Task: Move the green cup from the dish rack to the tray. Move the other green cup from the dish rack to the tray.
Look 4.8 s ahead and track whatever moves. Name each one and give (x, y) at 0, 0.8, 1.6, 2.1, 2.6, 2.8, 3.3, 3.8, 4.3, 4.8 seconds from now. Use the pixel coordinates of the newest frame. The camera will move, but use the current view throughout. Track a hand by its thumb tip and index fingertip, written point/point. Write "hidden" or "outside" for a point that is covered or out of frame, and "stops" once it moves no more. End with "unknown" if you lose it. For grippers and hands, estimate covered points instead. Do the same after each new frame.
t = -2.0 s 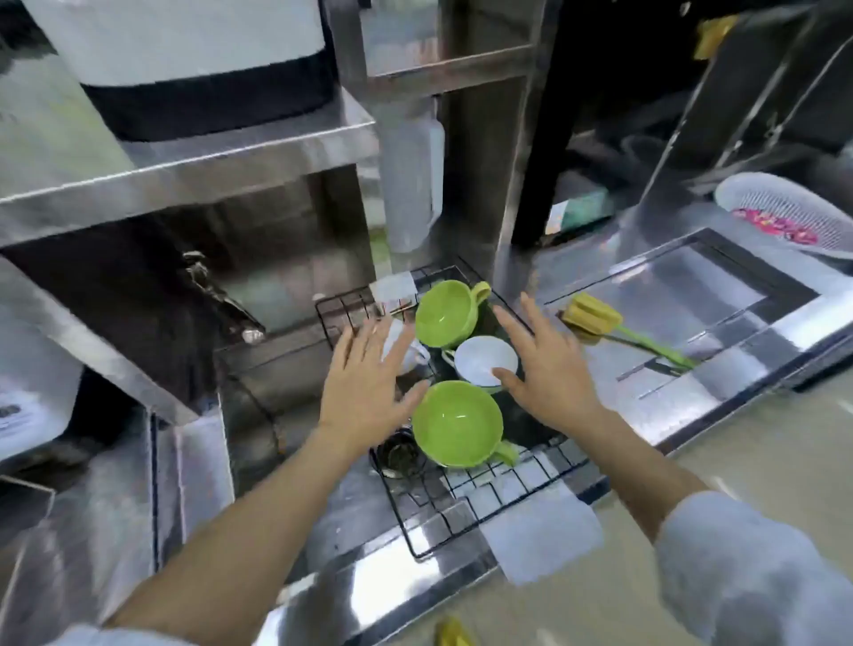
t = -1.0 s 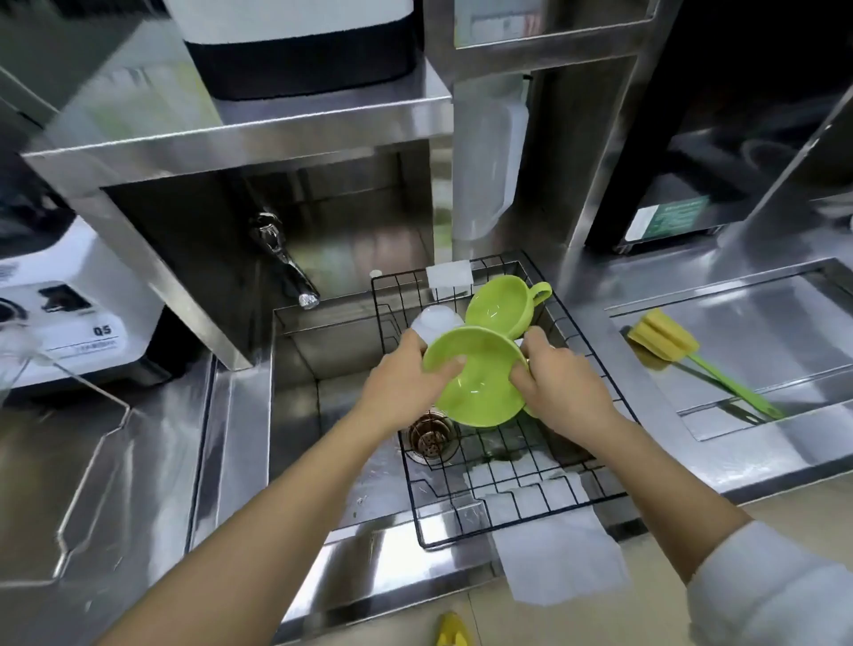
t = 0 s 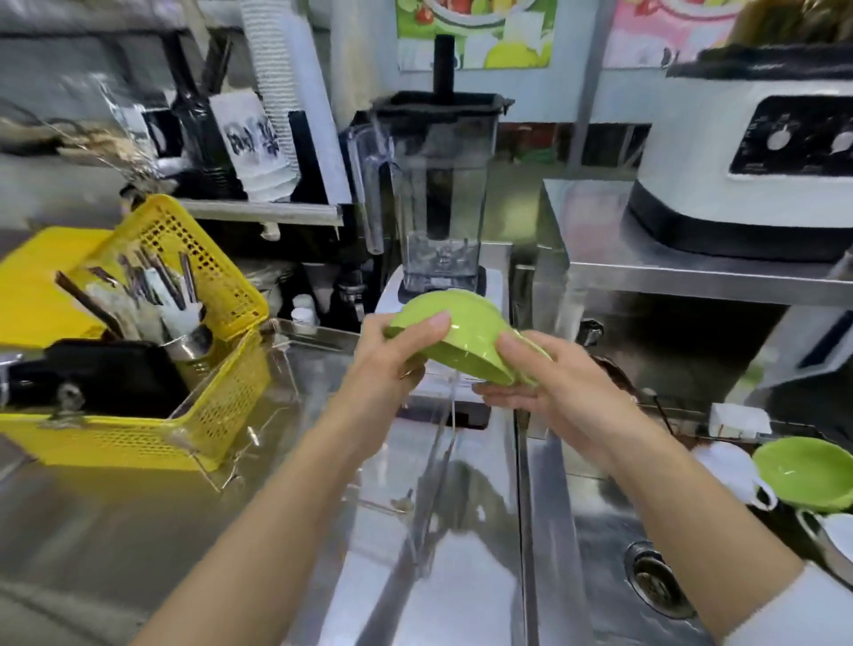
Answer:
green cup: (453, 336) (380, 383) stops
green cup: (805, 473) (805, 473) (805, 473) (805, 473) (812, 463) (805, 463) (828, 445) (789, 447) (512, 350) (291, 339)
left hand: (451, 330)/(431, 325) (373, 423)/(361, 358) (657, 449)/(629, 380) (842, 519)/(808, 463) (848, 508)/(825, 493) (844, 507)/(826, 499) (821, 431)/(837, 429) (757, 388)/(786, 394) (517, 295)/(483, 287) (276, 289)/(277, 304)
right hand: (495, 349)/(474, 347) (388, 419)/(400, 349) (637, 439)/(651, 371) (845, 528)/outside outside outside outside (836, 402)/(816, 371) (552, 302)/(530, 301) (281, 376)/(320, 318)

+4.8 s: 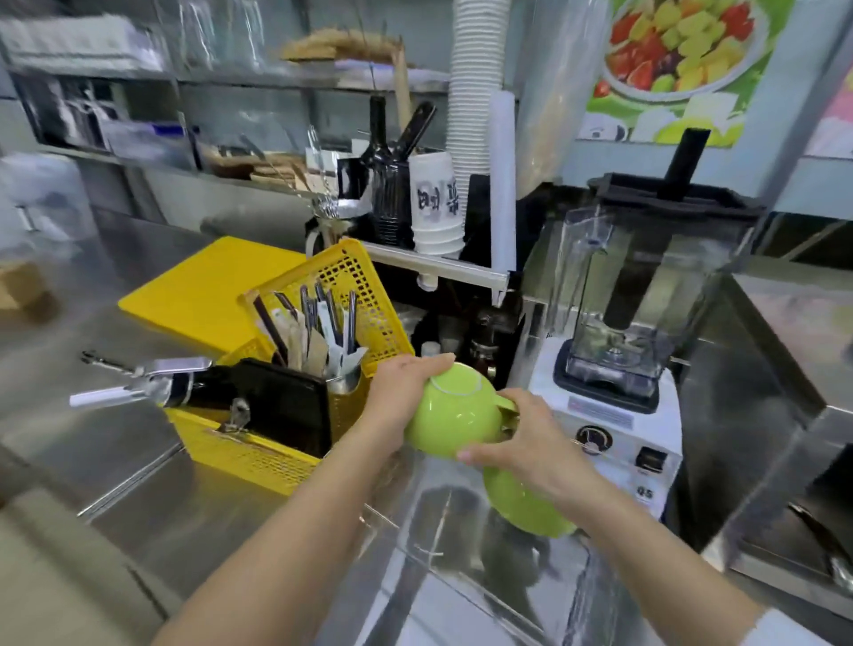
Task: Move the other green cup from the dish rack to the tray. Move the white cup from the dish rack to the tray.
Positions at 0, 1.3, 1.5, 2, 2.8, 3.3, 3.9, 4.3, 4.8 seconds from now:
white cup with gold handle: outside outside outside outside outside outside (715, 488) (443, 464) (397, 474)
left hand: (454, 358)/(446, 369) (646, 433)/(619, 383) (846, 539)/(802, 460) outside outside outside (728, 475)/(690, 471) (451, 440)/(432, 420) (419, 512)/(389, 473)
right hand: (450, 456)/(487, 394) (647, 479)/(644, 396) (834, 582)/(829, 482) outside outside outside (722, 567)/(724, 431) (442, 497)/(444, 406) (400, 484)/(390, 451)

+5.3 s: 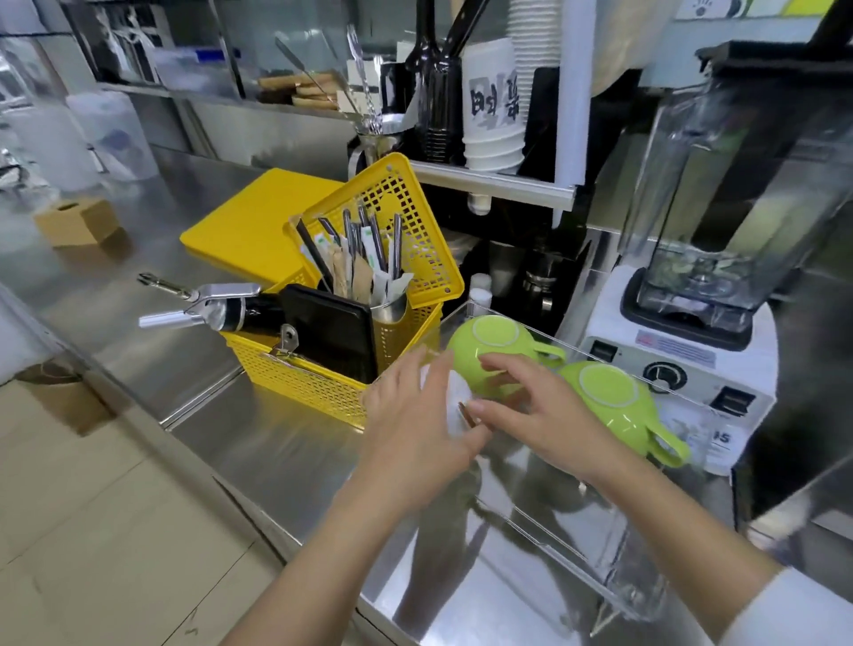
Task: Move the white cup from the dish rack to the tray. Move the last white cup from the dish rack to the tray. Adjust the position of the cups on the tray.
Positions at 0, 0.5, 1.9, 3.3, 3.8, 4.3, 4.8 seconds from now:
white cup with gold handle: (454, 400) (427, 403) stops
plain white cup: outside outside outside (603, 481) (593, 495) (579, 500) (576, 499)
left hand: (487, 414)/(448, 336) outside outside (605, 552)/(616, 417) (592, 559)/(610, 435) (579, 484)/(583, 402) (622, 405)/(606, 360)
right hand: (466, 402)/(468, 359) outside outside (605, 542)/(626, 461) (594, 545)/(613, 465) (649, 523)/(660, 460) (664, 437)/(666, 420)

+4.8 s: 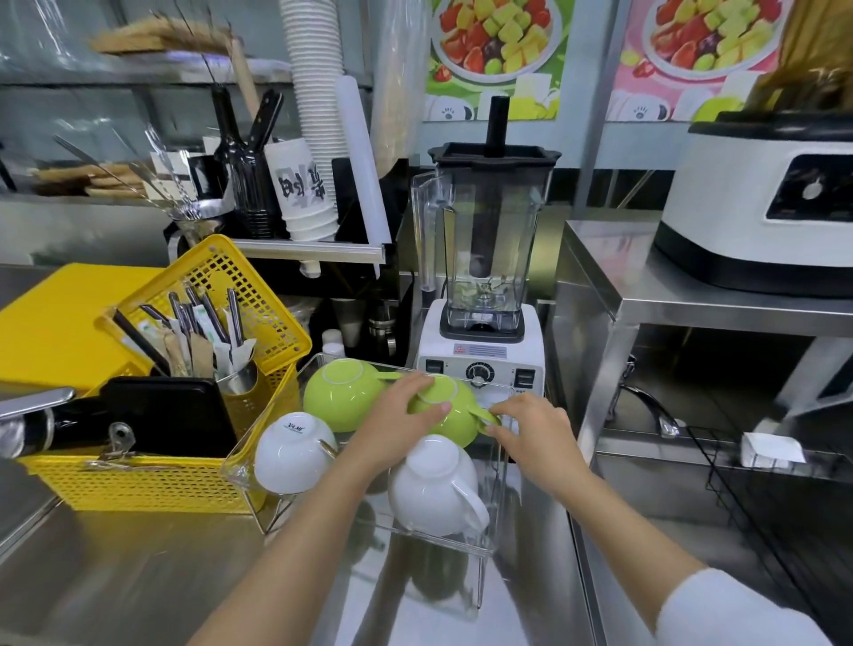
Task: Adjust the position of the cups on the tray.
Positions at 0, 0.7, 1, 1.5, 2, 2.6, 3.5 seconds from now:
white cup with gold handle: (295, 453) (295, 453) (295, 453) (295, 453) (304, 452) (298, 456) (304, 469)
left hand: (450, 401)/(435, 371) (426, 405)/(424, 391) (445, 441)/(449, 440) (428, 431)/(421, 439) (293, 405)/(281, 387) (288, 426)/(271, 419) (353, 401)/(337, 373)
right hand: (486, 417)/(486, 405) (461, 494)/(462, 460) (475, 499)/(460, 458) (476, 474)/(461, 460) (392, 434)/(398, 437) (318, 459)/(346, 452) (381, 405)/(379, 397)

